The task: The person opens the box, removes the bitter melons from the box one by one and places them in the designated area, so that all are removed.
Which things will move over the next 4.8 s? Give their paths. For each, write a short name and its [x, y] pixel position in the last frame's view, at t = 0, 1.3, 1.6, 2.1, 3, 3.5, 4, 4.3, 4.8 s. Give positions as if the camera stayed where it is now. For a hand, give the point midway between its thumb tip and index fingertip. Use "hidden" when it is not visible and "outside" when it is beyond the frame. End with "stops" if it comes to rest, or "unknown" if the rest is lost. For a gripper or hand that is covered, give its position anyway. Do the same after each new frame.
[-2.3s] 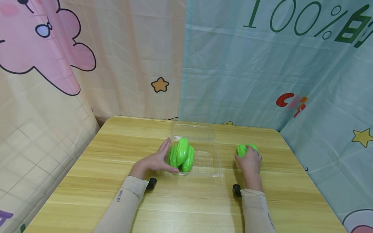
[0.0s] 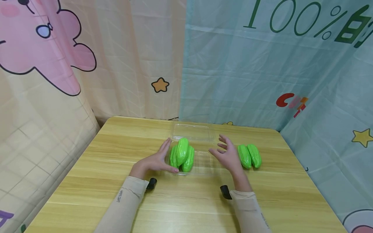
green bitter melon: [189, 160] [189, 160] [189, 160] [190, 160] [194, 159] [196, 159] [200, 158] [203, 156] [205, 151]
right hand: [214, 142] [193, 153] [190, 156] [189, 157] [190, 161] [193, 160] [200, 157] [202, 155] [204, 151]

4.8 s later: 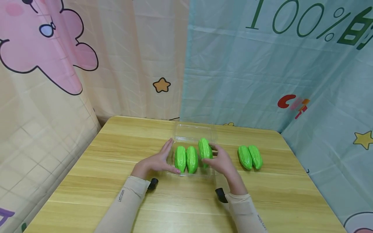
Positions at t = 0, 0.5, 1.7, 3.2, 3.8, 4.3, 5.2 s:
green bitter melon: [206, 151] [210, 147] [226, 145] [232, 156] stops
right hand: [205, 152] [210, 148] [227, 146] [233, 156] [232, 157] [232, 157] [237, 143]

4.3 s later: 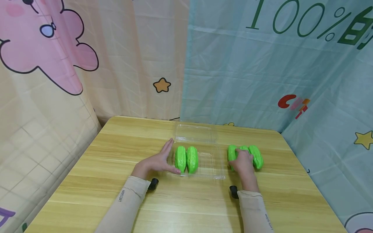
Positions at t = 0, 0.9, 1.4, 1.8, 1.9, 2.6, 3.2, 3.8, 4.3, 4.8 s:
right hand: [233, 157] [237, 143] [236, 139] [230, 139] [226, 139] [209, 146] [199, 152] [193, 155] [193, 156] [192, 159]

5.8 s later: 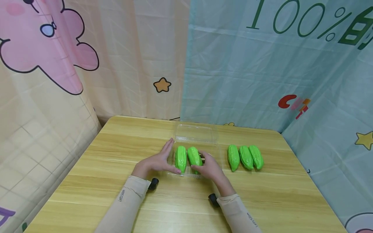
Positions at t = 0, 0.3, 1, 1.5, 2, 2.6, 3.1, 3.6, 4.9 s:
green bitter melon: [195, 159] [195, 159] [196, 157] [199, 153] [207, 148] [224, 143] [245, 141] [262, 143] [270, 159]
right hand: [193, 160] [193, 160] [196, 157] [199, 153] [207, 148] [224, 143] [245, 141] [263, 145] [273, 161]

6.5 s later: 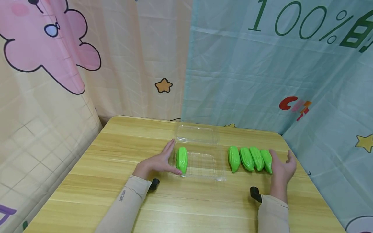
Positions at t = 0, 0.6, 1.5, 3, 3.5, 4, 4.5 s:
right hand: [282, 150] [277, 141] [238, 137] [192, 154] [188, 156] [185, 159] [183, 162]

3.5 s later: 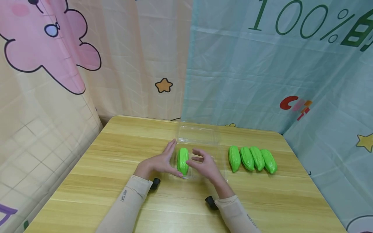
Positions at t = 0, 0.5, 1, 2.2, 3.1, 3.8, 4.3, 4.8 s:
green bitter melon: [183, 161] [183, 161] [183, 162] [182, 161] [183, 158] [188, 152] [196, 147] [209, 142]
right hand: [188, 156] [186, 159] [183, 162] [181, 161] [183, 157] [188, 151] [196, 147] [209, 143]

